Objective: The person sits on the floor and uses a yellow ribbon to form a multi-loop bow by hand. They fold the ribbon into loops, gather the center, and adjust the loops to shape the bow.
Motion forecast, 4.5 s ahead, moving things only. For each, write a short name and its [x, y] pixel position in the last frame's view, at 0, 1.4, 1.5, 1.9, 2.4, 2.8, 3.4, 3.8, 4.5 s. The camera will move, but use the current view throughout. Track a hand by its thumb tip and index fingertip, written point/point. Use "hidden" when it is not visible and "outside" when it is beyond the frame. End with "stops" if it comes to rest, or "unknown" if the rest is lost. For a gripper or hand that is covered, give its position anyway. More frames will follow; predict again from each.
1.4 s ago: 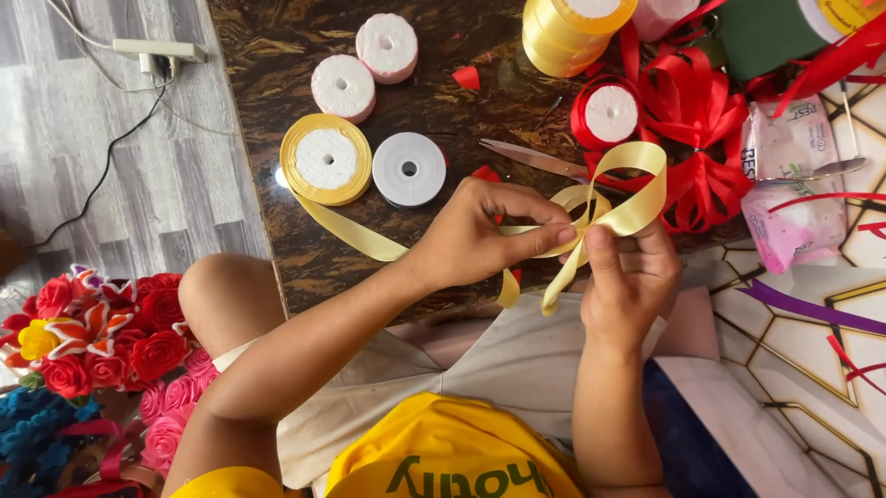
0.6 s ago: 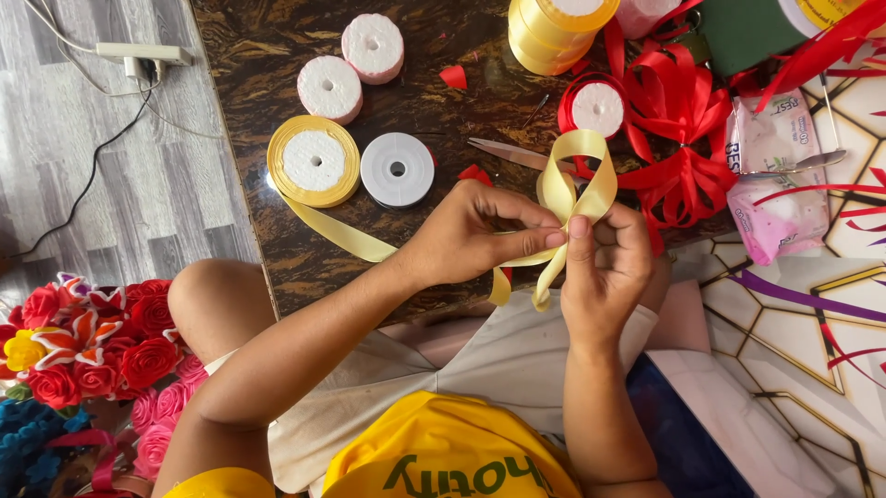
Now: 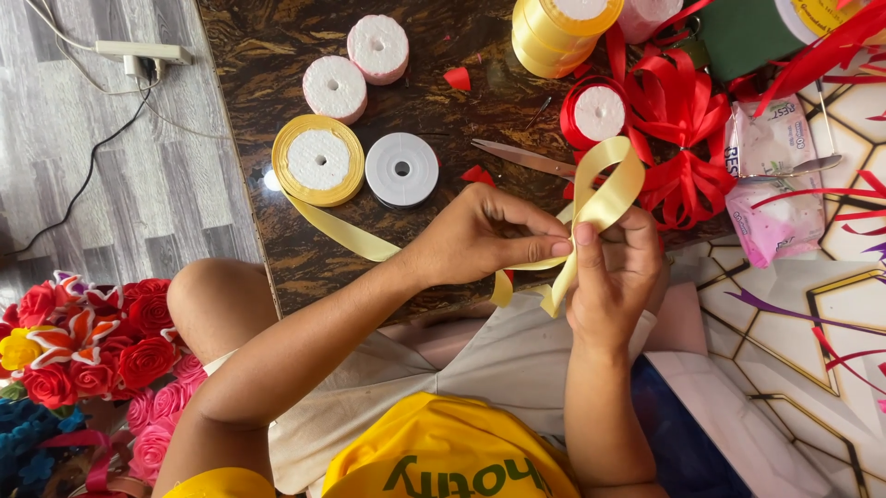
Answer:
yellow ribbon bow: [587, 214] [567, 219] [560, 217] [565, 218] [557, 209] [554, 205] [559, 212] [559, 218] [565, 242]
left hand: [574, 253]/[580, 237] [555, 232]/[560, 224] [551, 228]/[557, 220] [555, 238]/[559, 228] [545, 228]/[553, 221] [548, 223]/[548, 214] [557, 222]/[559, 217] [558, 238]/[560, 225] [565, 271]/[577, 258]
right hand: [583, 220]/[599, 210] [576, 232]/[615, 197] [573, 237]/[611, 200] [565, 236]/[592, 209] [554, 232]/[589, 209] [549, 224]/[585, 203] [563, 233]/[592, 219] [565, 235]/[593, 223] [577, 273]/[608, 239]

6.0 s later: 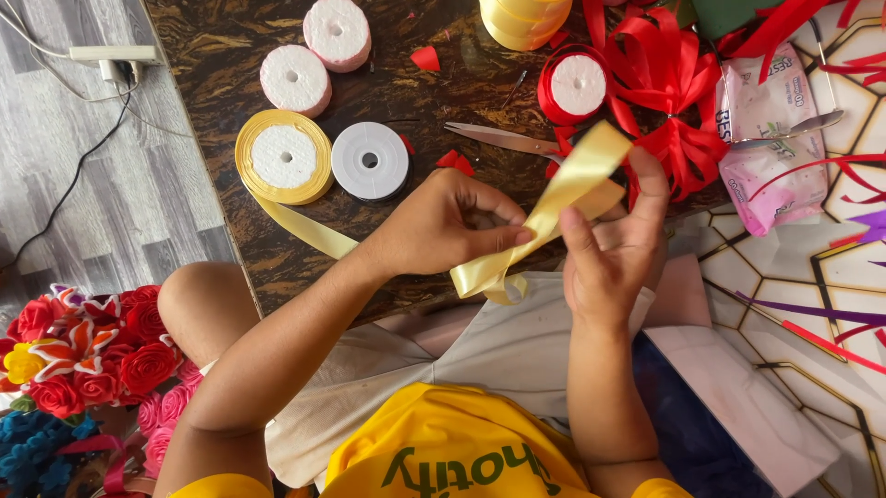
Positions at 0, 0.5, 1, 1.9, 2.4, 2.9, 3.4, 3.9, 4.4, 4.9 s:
yellow ribbon bow: [547, 219] [503, 152] [456, 122] [380, 72] [462, 116] [515, 172] [506, 165] [536, 203] [547, 205] [541, 210]
yellow ribbon spool with white core: [284, 156] [284, 156] [284, 156] [346, 237] [328, 229] stops
left hand: [526, 242]/[529, 236] [502, 165]/[502, 160] [459, 113]/[460, 116] [363, 54]/[380, 94] [481, 154]/[484, 150] [518, 193]/[515, 197] [503, 172]/[502, 167] [536, 213]/[541, 207] [540, 214]/[550, 200] [537, 211]/[548, 197]
right hand: [571, 207]/[642, 151] [511, 290]/[513, 256] [556, 303]/[578, 303] [638, 242]/[668, 238] [586, 289]/[601, 222] [516, 268]/[507, 257] [526, 272]/[522, 267] [545, 236]/[551, 205] [554, 234]/[585, 177] [537, 243]/[562, 187]

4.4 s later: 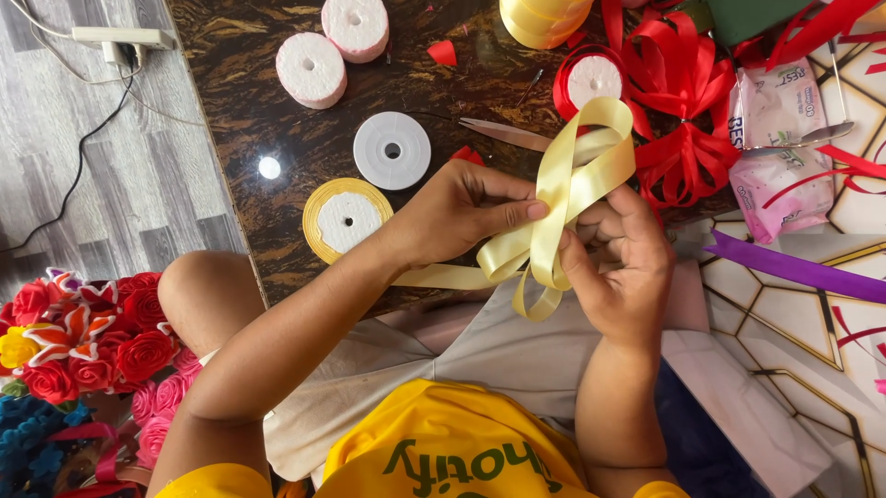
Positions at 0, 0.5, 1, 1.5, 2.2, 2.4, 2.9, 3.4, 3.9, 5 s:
yellow ribbon bow: [561, 205] [553, 209] [549, 194] [551, 190] [560, 211] [557, 211] [553, 187] [555, 192] [554, 194] [560, 213]
left hand: [554, 214]/[563, 200] [552, 210]/[562, 197] [547, 199]/[551, 188] [544, 196]/[547, 182] [556, 229]/[564, 216] [554, 226]/[560, 210] [545, 193]/[547, 181] [544, 202]/[554, 185] [545, 203]/[554, 189] [547, 227]/[534, 146]
right hand: [565, 235]/[599, 179] [547, 242]/[575, 188] [543, 250]/[578, 190] [536, 256]/[540, 239] [580, 218]/[565, 240] [576, 231]/[562, 252] [539, 243]/[534, 255] [555, 223]/[543, 229] [579, 218]/[558, 233] [555, 219]/[551, 215]

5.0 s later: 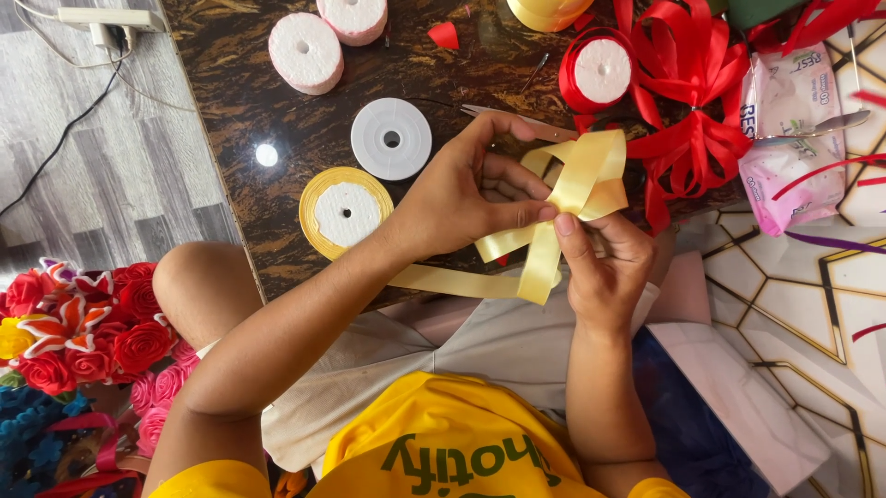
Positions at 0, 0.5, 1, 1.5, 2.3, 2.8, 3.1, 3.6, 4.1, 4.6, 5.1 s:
yellow ribbon bow: [565, 205] [567, 203] [562, 215] [542, 314] [533, 287] [457, 354] [451, 365] [456, 380] [423, 403] [368, 333] outside
yellow ribbon spool with white core: [346, 213] [346, 213] [346, 213] [346, 213] [346, 213] [355, 218] [364, 221] [366, 217] [366, 217] [367, 222] [385, 222]
left hand: [552, 220]/[539, 134] [559, 214]/[553, 142] [558, 217]/[571, 141] [528, 306]/[587, 213] [523, 291]/[576, 190] [435, 363]/[445, 286] [415, 373]/[415, 257] [443, 387]/[458, 344] [403, 409]/[428, 367] [351, 327]/[360, 293] outside/[417, 487]
right hand: [560, 211]/[555, 207] [557, 223]/[552, 214] [552, 239]/[543, 224] [569, 278]/[579, 301] [720, 211]/[715, 210] [639, 209]/[689, 161] [669, 234]/[656, 174] [498, 255]/[505, 229] [434, 256]/[415, 212] [373, 262]/[369, 241] [381, 256]/[369, 200]

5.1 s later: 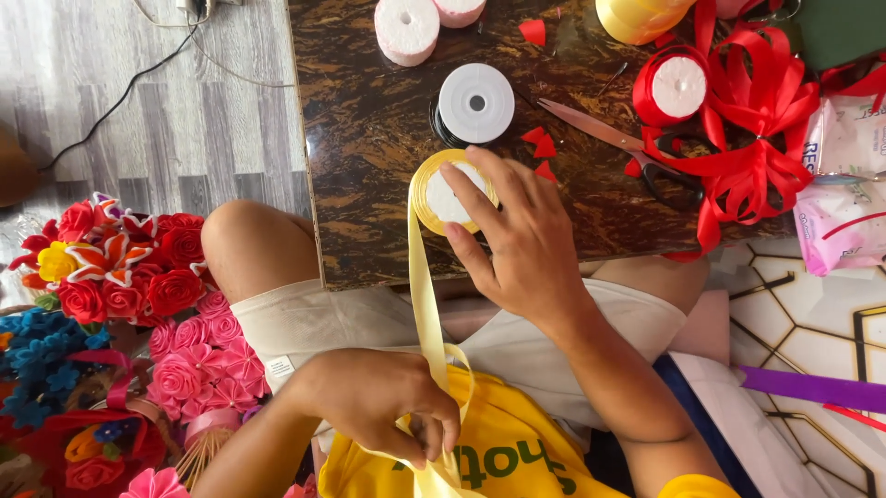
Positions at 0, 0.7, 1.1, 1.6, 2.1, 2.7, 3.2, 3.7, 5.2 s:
yellow ribbon bow: [438, 470] [413, 471] [456, 455] [444, 470] [589, 453] [694, 380] [790, 354] [627, 266] [577, 217]
yellow ribbon spool with white core: [454, 192] [389, 136] [399, 127] [376, 56] stops
left hand: [427, 471]/[443, 457] outside outside [455, 497]/outside [550, 424]/[656, 361] [701, 378]/[769, 289] [614, 394]/[689, 209] [625, 300]/[667, 156] [557, 223]/[561, 180]
right hand: [447, 223]/[444, 168] [344, 133]/[388, 122] [398, 157]/[393, 121] [420, 158]/[414, 96] [611, 296]/[562, 301] [767, 221]/[700, 197] unknown

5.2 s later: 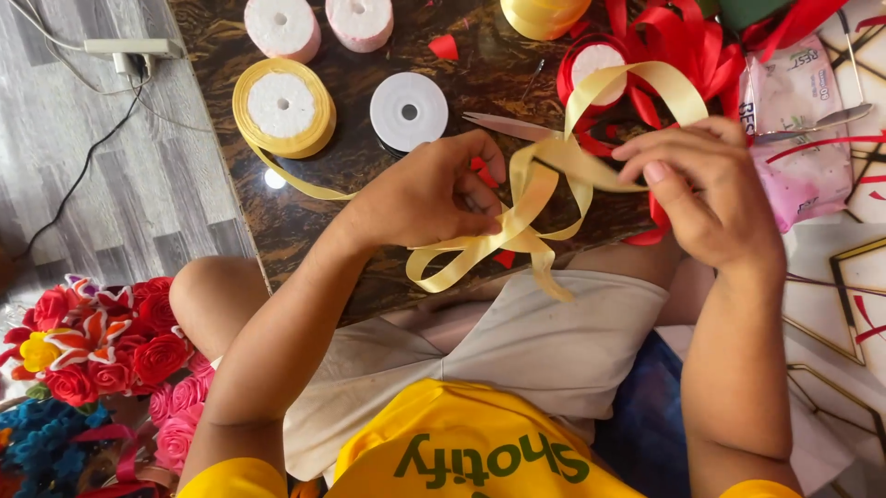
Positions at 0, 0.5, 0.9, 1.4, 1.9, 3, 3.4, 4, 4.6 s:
yellow ribbon bow: [519, 221] [519, 238] [522, 201] [535, 186] [535, 168] [552, 189] [562, 194] [562, 199] [572, 189]
left hand: [499, 232]/[495, 189] [495, 253]/[505, 207] [492, 195]/[484, 154] [496, 178]/[480, 140] [494, 164]/[472, 129] [537, 205]/[521, 155] [541, 228]/[529, 170] [538, 239]/[528, 186] [544, 208]/[548, 180]
right hand: [649, 164]/[622, 185] [599, 161]/[590, 156] [657, 190]/[696, 172] [699, 195]/[723, 209] [674, 236]/[634, 200] [554, 217]/[687, 143] [560, 234]/[698, 137] [566, 241]/[603, 210] [563, 232]/[572, 220]

